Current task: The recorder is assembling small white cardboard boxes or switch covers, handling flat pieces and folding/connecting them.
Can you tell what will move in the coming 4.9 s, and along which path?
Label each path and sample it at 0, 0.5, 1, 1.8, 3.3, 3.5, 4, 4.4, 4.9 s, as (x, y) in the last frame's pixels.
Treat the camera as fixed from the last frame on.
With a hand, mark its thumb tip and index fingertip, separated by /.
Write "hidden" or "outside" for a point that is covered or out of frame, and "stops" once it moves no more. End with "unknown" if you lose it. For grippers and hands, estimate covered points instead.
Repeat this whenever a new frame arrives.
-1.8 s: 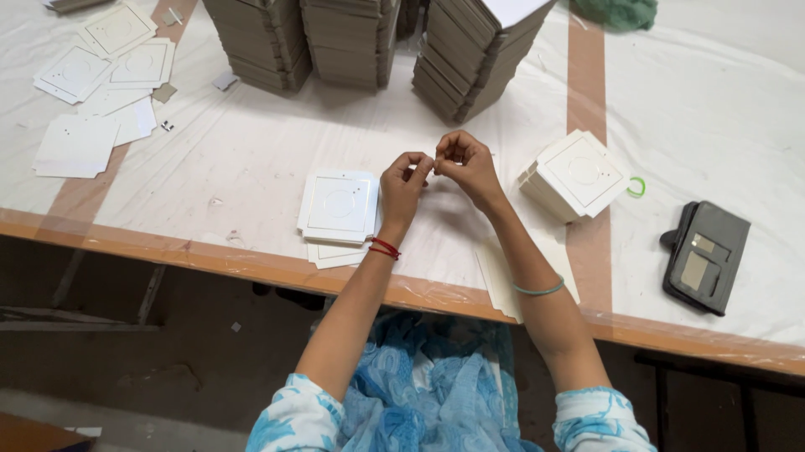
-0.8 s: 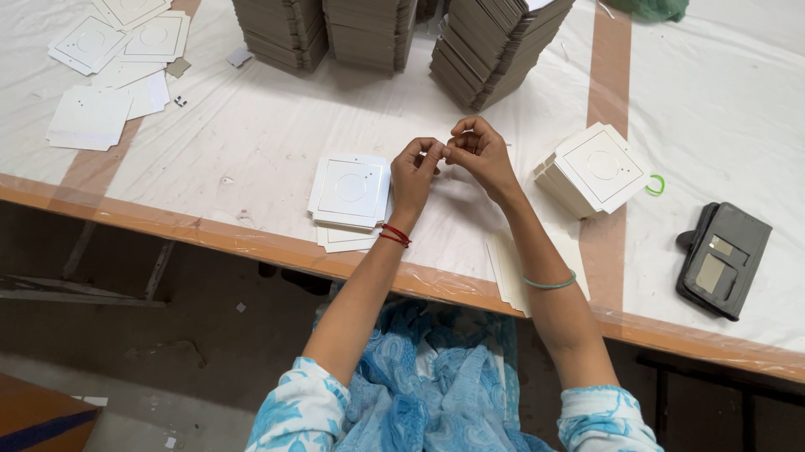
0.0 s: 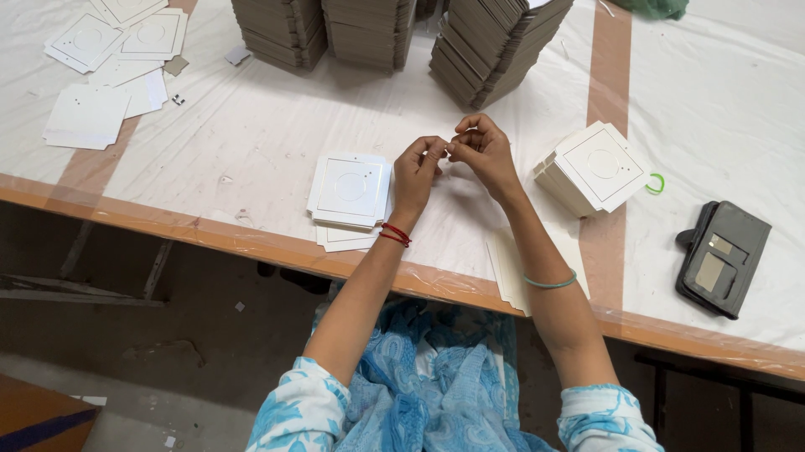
short white string: (448, 147) (448, 149) (452, 149) (464, 149) (452, 145) (455, 145) (458, 142) (463, 143) (458, 148)
left hand: (442, 141)/(447, 147) (441, 144)/(446, 149) (446, 145)/(450, 150) (460, 157)/(460, 155) (451, 143)/(452, 144) (452, 146)/(452, 144) (455, 144)/(455, 142) (435, 143)/(429, 118) (347, 202)/(328, 135)
right hand: (448, 143)/(457, 130) (447, 148)/(455, 133) (454, 145)/(461, 131) (469, 151)/(470, 135) (457, 146)/(456, 139) (459, 146)/(461, 143) (462, 144)/(469, 139) (471, 132)/(478, 129) (465, 133)/(470, 131)

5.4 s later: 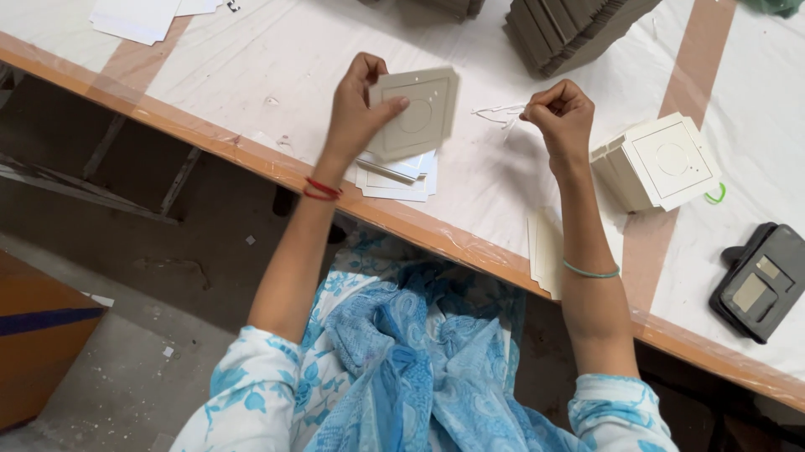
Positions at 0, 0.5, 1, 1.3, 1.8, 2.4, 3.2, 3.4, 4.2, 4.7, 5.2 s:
white gold-bordered card: (414, 114) (465, 184) (478, 191) (480, 194) (483, 206) (474, 232) (483, 249) (483, 250) (518, 215) (607, 241) (602, 238)
short white string: (521, 116) (488, 156) (493, 176) (494, 180) (499, 188) (490, 197) (515, 213) (520, 213) hidden hidden hidden
left hand: (412, 106)/(393, 81) (459, 175)/(460, 143) (475, 204)/(481, 169) (477, 205)/(483, 173) (469, 202)/(488, 185) (480, 187)/(481, 187) (485, 219)/(492, 210) (493, 222)/(497, 208) (519, 187)/(499, 158) (569, 249)/(581, 200) (583, 247)/(571, 185)
right hand: (532, 107)/(542, 104) (496, 164)/(509, 165) (496, 181)/(513, 192) (497, 184)/(514, 193) (502, 191)/(520, 197) (496, 199)/(520, 197) (512, 212)/(551, 213) (516, 213)/(552, 219) (546, 248)/(559, 227) (629, 254)/(653, 232) (610, 269)/(655, 240)

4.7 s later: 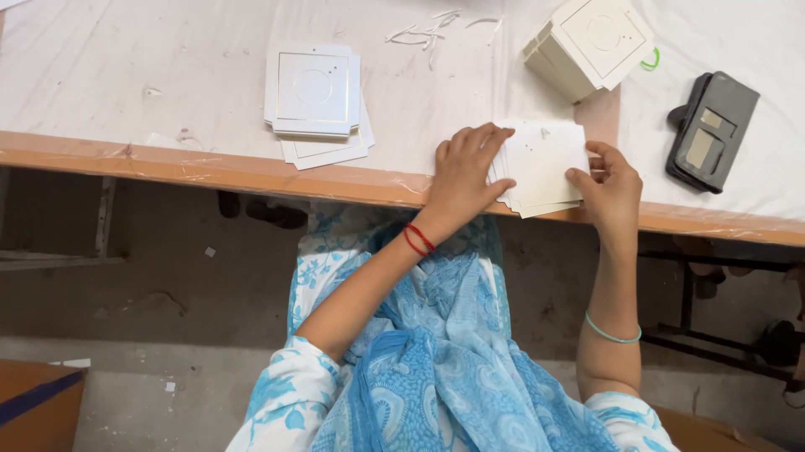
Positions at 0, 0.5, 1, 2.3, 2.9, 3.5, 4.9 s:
white gold-bordered card: (312, 88) (312, 88) (312, 88) (324, 47) (364, 66) (377, 83) (377, 85)
short white string: hidden hidden hidden hidden hidden (419, 44) (381, 93)
left hand: (512, 182)/(510, 129) (524, 176)/(498, 116) (527, 161)/(504, 112) (311, 37)/(294, 8) (331, 79)/(310, 53) (358, 80)/(367, 72) (373, 79)/(371, 76)
right hand: (570, 170)/(587, 143) (555, 190)/(590, 150) (544, 208)/(571, 159) (546, 194)/(572, 152) (437, 45)/(428, 33) (425, 29)/(428, 24) (381, 102)/(384, 90)

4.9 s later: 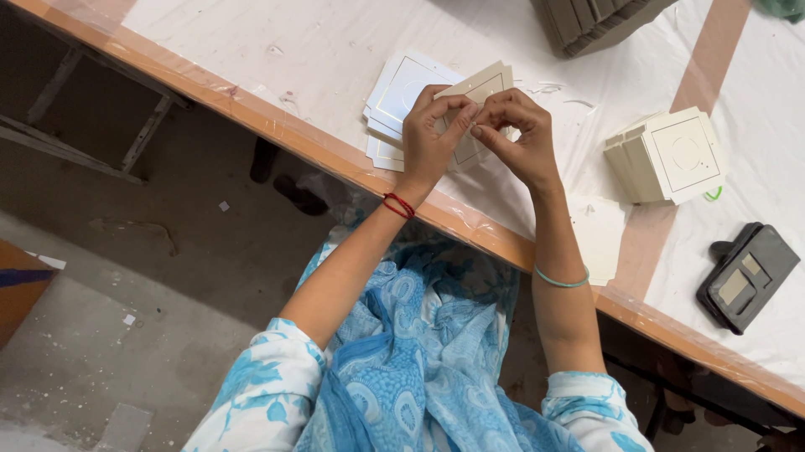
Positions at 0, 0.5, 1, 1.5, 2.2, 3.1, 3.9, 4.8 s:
white gold-bordered card: (475, 114) (474, 114) (475, 115) (477, 116) (484, 119) (484, 124) (484, 125) (494, 134)
short white string: (475, 122) (476, 120) (480, 117) (477, 117) (477, 117) (479, 123) (482, 124) (489, 133)
left hand: (474, 108)/(472, 104) (477, 113)/(476, 111) (480, 116)/(474, 114) (476, 112)/(474, 109) (472, 112)/(473, 115) (474, 122)/(476, 122) (476, 122)/(476, 121) (486, 138)/(489, 125)
right hand: (472, 130)/(478, 121) (476, 120)/(481, 118) (478, 122)/(484, 121) (478, 123)/(485, 120) (482, 123)/(490, 117) (482, 125)/(500, 117) (483, 125)/(503, 114) (497, 131)/(516, 110)

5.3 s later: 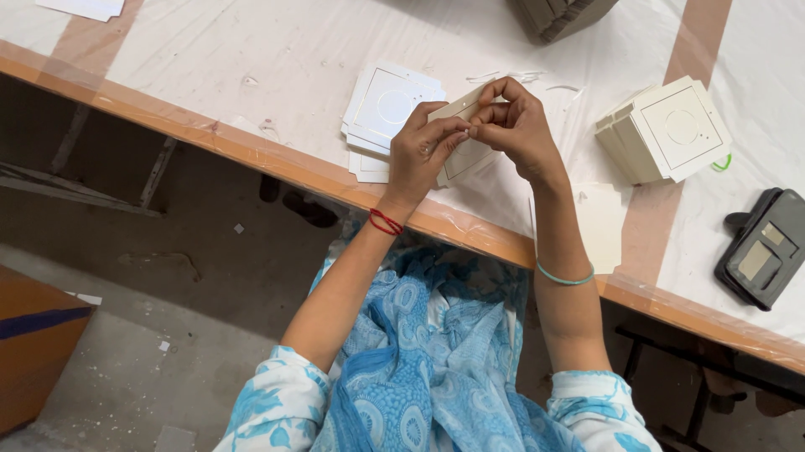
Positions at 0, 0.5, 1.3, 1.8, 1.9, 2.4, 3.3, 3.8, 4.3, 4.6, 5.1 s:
white gold-bordered card: (469, 132) (470, 131) (458, 119) (457, 118) (457, 119) (456, 125) (456, 127) (453, 121) (450, 116) (458, 123) (446, 138)
short white string: (469, 129) (472, 130) (455, 121) (451, 121) (451, 120) (451, 120) (456, 114) (456, 108) (457, 109) (462, 107) (446, 122)
left hand: (467, 135)/(466, 123) (466, 134)/(466, 122) (450, 117)/(452, 111) (446, 118)/(449, 112) (447, 118)/(449, 113) (447, 120)/(448, 114) (448, 119)/(441, 100) (454, 128)/(450, 95) (455, 131)/(452, 96) (446, 136)/(456, 100) (440, 126)/(443, 117)
right hand: (474, 128)/(486, 102) (473, 130)/(486, 104) (457, 129)/(461, 112) (457, 124)/(457, 113) (457, 122)/(458, 114) (455, 125)/(459, 116) (464, 115)/(476, 113) (463, 110)/(489, 106) (461, 110)/(485, 107) (463, 110)/(487, 106) (450, 123)/(473, 116)

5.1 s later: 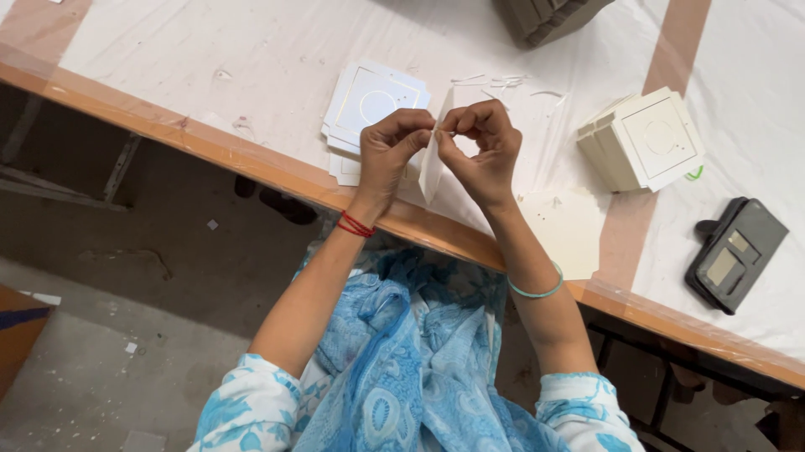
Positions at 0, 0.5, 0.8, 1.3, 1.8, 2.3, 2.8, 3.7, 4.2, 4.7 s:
white gold-bordered card: (436, 147) (424, 151) (423, 152) (423, 151) (425, 156) (423, 158) (426, 158) (431, 157) (438, 143) (492, 174)
left hand: (431, 135)/(433, 126) (419, 128)/(420, 133) (409, 130)/(415, 130) (415, 133)/(419, 129) (413, 133)/(417, 134) (413, 133)/(414, 132) (419, 135)/(423, 128) (426, 140)/(429, 132) (418, 146)/(431, 119) (479, 178)/(492, 143)
right hand: (440, 132)/(465, 126) (428, 141)/(442, 132) (425, 142)/(434, 132) (426, 142)/(436, 131) (426, 144)/(430, 131) (429, 144)/(439, 124) (430, 140)/(440, 126) (436, 143)/(438, 133) (433, 152)/(442, 119) (524, 180)/(512, 142)

